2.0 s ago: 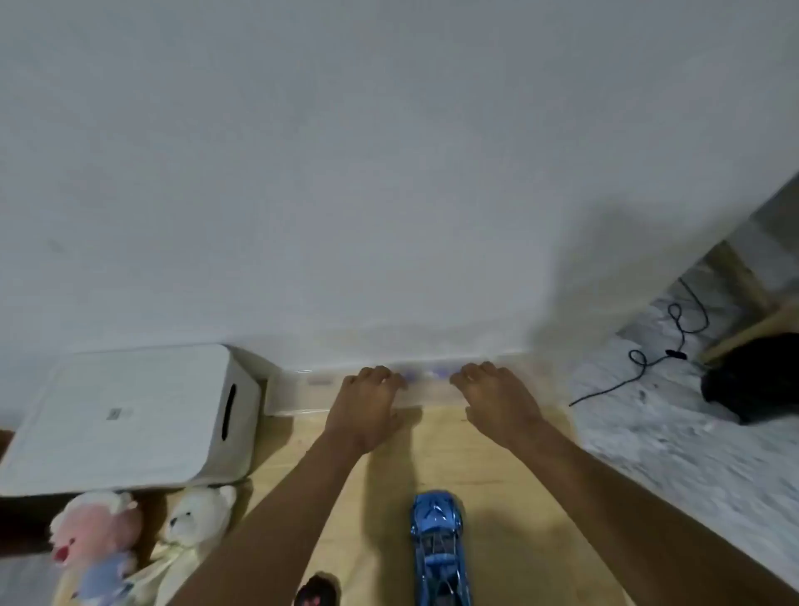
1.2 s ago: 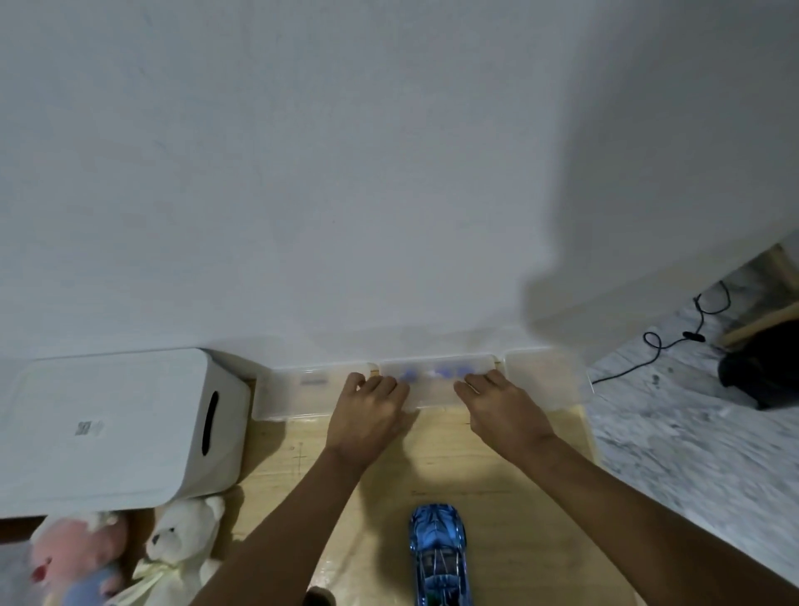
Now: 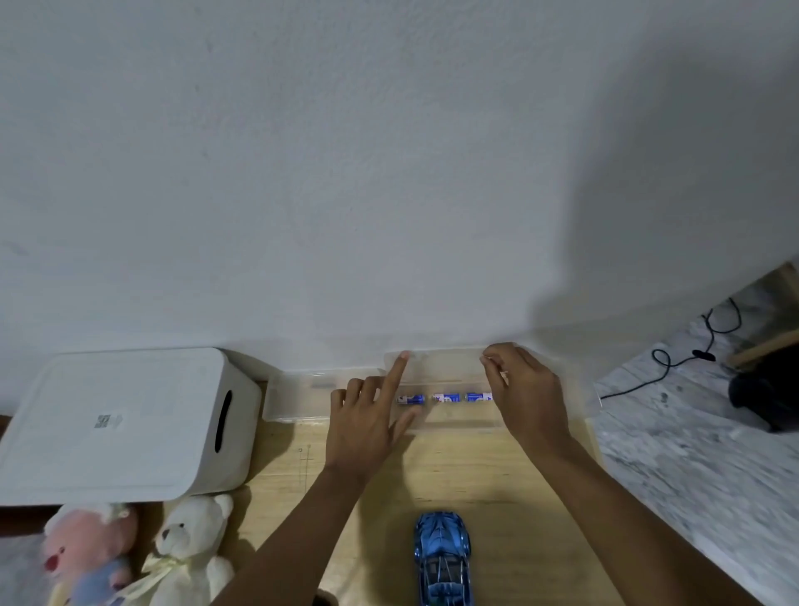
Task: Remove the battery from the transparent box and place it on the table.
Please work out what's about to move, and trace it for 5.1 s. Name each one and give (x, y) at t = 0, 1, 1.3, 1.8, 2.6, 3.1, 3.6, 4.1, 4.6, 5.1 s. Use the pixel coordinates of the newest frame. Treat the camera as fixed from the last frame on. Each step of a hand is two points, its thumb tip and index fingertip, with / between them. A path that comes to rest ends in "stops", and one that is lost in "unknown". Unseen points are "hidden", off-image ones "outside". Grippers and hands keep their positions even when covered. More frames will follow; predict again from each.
bunch of new blue batteries: (446, 397) (437, 405) (470, 395) (449, 396) (417, 398) (423, 408) (463, 450) (450, 434) (454, 451) (451, 434)
left hand: (418, 407)/(394, 351) (428, 426)/(390, 354) (429, 426)/(390, 353) (429, 427)/(389, 353) (430, 426)/(389, 354) (431, 428)/(389, 353) (423, 414)/(389, 348) stops
right hand: (491, 362)/(490, 361) (452, 404)/(444, 401) (474, 405)/(472, 408) (492, 403)/(480, 397) (425, 394)/(426, 387) (424, 409)/(432, 394) (460, 451)/(468, 436) (455, 433)/(457, 423) (457, 461)/(445, 444) (469, 474)/(444, 448)

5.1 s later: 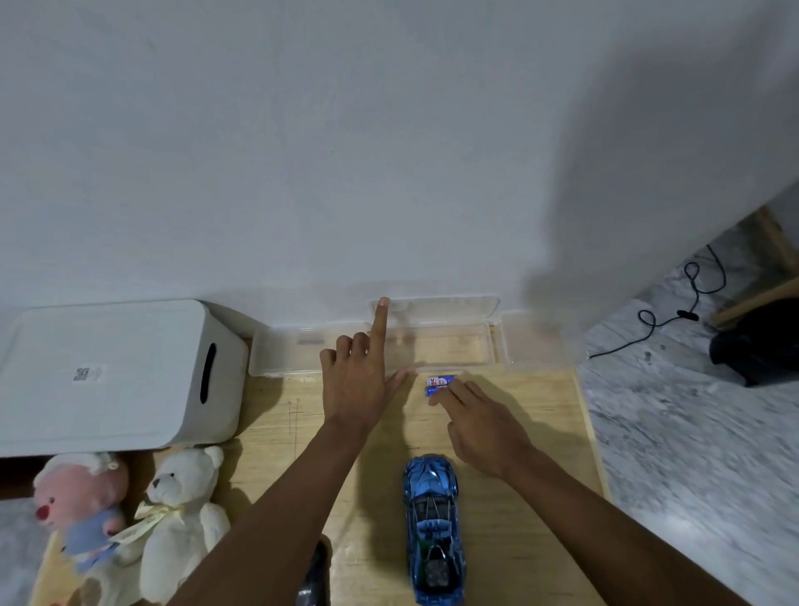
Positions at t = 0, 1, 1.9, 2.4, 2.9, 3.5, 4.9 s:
small black screwdriver: (312, 339) (312, 339) (312, 339) (312, 339) (312, 339) hidden (329, 347)
narrow transparent lidded box: (306, 350) (306, 350) (306, 350) (316, 351) (307, 350) (304, 348) (281, 347)
left hand: (412, 362)/(371, 303) (413, 363)/(373, 301) (388, 393)/(377, 357) (302, 383)/(295, 345) (261, 367)/(276, 347) (291, 360)/(269, 346) (288, 366)/(253, 306)
right hand: (457, 422)/(433, 398) (453, 386)/(462, 369) (481, 369)/(471, 355) (389, 376)/(371, 351) (378, 393)/(353, 368) (348, 361)/(335, 346) (323, 354)/(317, 351)

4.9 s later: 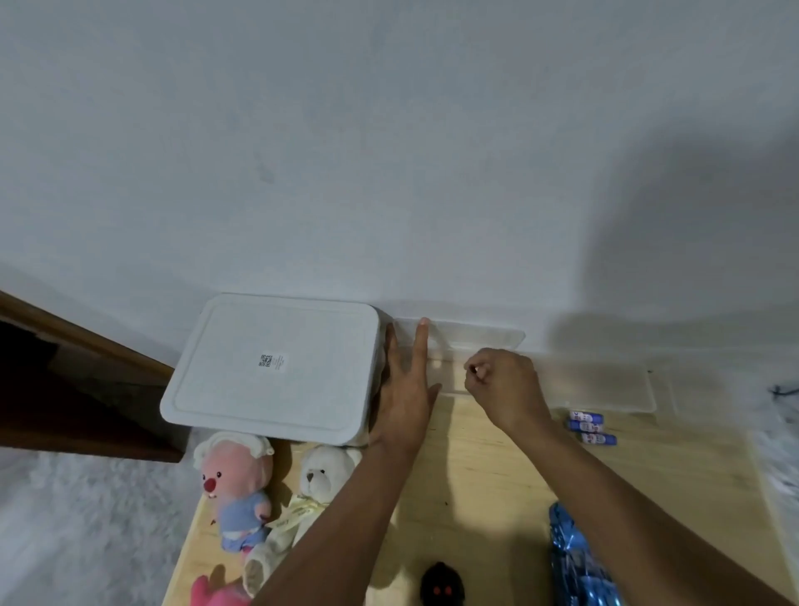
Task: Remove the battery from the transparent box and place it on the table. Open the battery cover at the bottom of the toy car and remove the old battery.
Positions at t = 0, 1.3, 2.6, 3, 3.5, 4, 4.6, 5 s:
blue toy car: (579, 568) (586, 579) (615, 515) (602, 511) (593, 514) (594, 515) (586, 516) (583, 521)
black battery cover: hidden hidden (635, 530) (620, 523) (609, 526) (610, 527) (602, 528) (598, 532)
small black screwdriver: (473, 369) hidden hidden (655, 473) (645, 475) (644, 475) (630, 479) (628, 487)
narrow transparent lidded box: (451, 364) (470, 397) stops
left hand: (435, 382)/(421, 319) outside/(586, 542) (628, 561)/(630, 492) (625, 561)/(603, 489) (620, 558)/(592, 497) (621, 561)/(591, 496) (617, 568)/(582, 498) (615, 575)/(576, 502)
right hand: (472, 375)/(466, 372) outside/(619, 565) (647, 537)/(657, 477) (718, 484)/(668, 485) (671, 492)/(677, 479) (662, 493)/(678, 489) (654, 497)/(651, 472) (652, 502)/(647, 489)

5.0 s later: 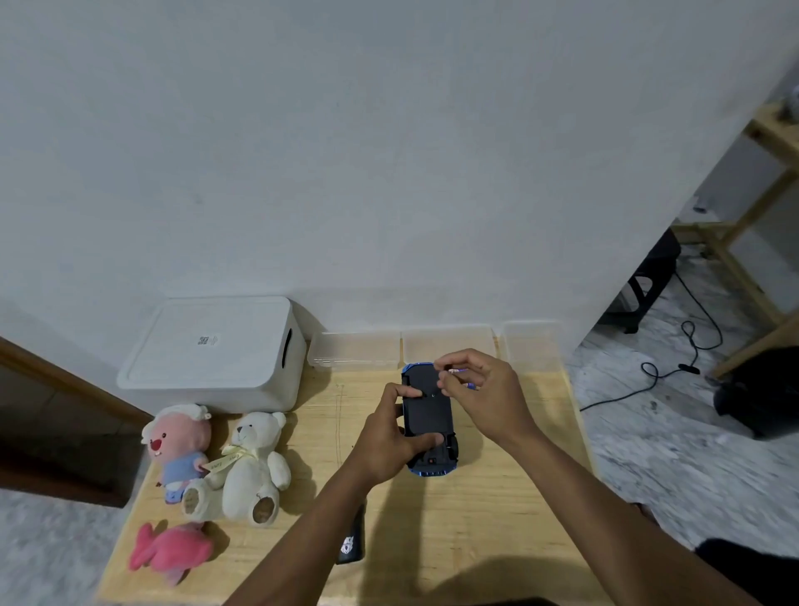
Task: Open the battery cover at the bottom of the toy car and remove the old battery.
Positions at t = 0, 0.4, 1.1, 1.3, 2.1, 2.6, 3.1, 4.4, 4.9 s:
blue toy car: (429, 419) (431, 420) (431, 422) (431, 424) (428, 423) (404, 437) (406, 431) (419, 440) (422, 433)
black battery cover: (429, 415) (432, 417) (431, 419) (431, 421) (428, 420) (403, 433) (404, 425) (504, 446) (509, 450)
small black screwdriver: (439, 377) (438, 378) (436, 381) (437, 383) (438, 373) (463, 446) hidden (460, 451) (460, 451)
left hand: (439, 439)/(416, 399) (441, 441)/(418, 401) (442, 441)/(417, 402) (442, 444)/(417, 403) (438, 444)/(414, 402) (409, 462)/(392, 417) (411, 455)/(395, 411) (422, 468)/(410, 402) (436, 468)/(414, 401)
right hand: (442, 374)/(438, 366) (440, 374)/(436, 366) (435, 377)/(432, 369) (437, 378)/(436, 369) (440, 372)/(435, 358) (457, 446)/(460, 439) (419, 439)/(415, 408) (507, 468)/(513, 430) (420, 422)/(435, 422)

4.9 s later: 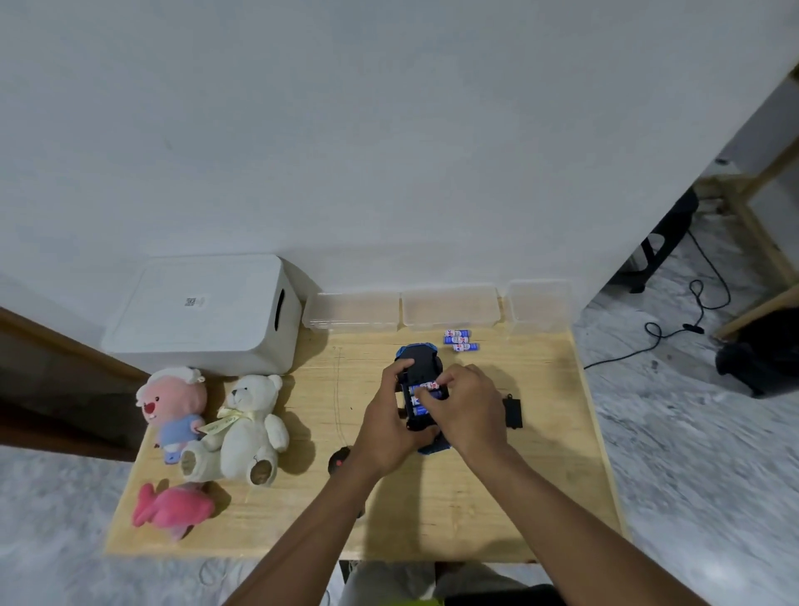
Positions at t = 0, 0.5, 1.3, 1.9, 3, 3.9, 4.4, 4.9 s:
bunch of old blue batteries: (423, 397) (416, 400) (417, 402) (422, 397) (423, 410) (424, 400) (463, 372) (450, 408)
left hand: (436, 431)/(414, 365) (430, 435)/(406, 366) (430, 429)/(403, 362) (432, 433)/(404, 364) (432, 439)/(407, 364) (433, 428)/(401, 358) (434, 433)/(408, 357) (415, 442)/(400, 371)
right hand: (420, 386)/(435, 386) (419, 386)/(429, 382) (427, 384)/(437, 388) (409, 397)/(430, 387) (464, 389)/(469, 403) (420, 398)/(436, 395) (464, 349)/(457, 352) (440, 404)/(434, 386)

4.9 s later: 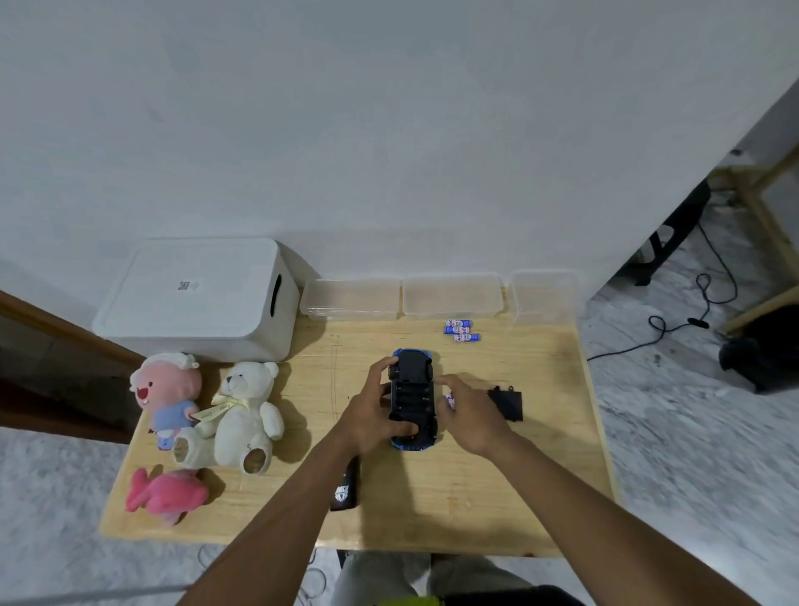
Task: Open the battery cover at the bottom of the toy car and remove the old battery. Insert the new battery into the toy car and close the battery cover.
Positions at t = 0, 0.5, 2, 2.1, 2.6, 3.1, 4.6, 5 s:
bunch of old blue batteries: (449, 400) (497, 374) (589, 321) (589, 318) (591, 316) (589, 318) (544, 297) (539, 301)
small square transparent box: (544, 296) (544, 296) (555, 294) (557, 293) (562, 284) (562, 283) (562, 274) (561, 273)
left hand: (414, 433)/(400, 361) (416, 374)/(392, 315) (534, 320)/(527, 275) (537, 317)/(529, 276) (531, 291)/(536, 274) (552, 300)/(547, 253) (546, 310)/(533, 250) (543, 310)/(534, 249)
right hand: (440, 396)/(434, 377) (483, 372)/(469, 378) (560, 314)/(587, 271) (561, 314)/(586, 271) (557, 312)/(589, 273) (555, 314)/(592, 267) (551, 301)/(533, 285) (543, 309)/(528, 293)

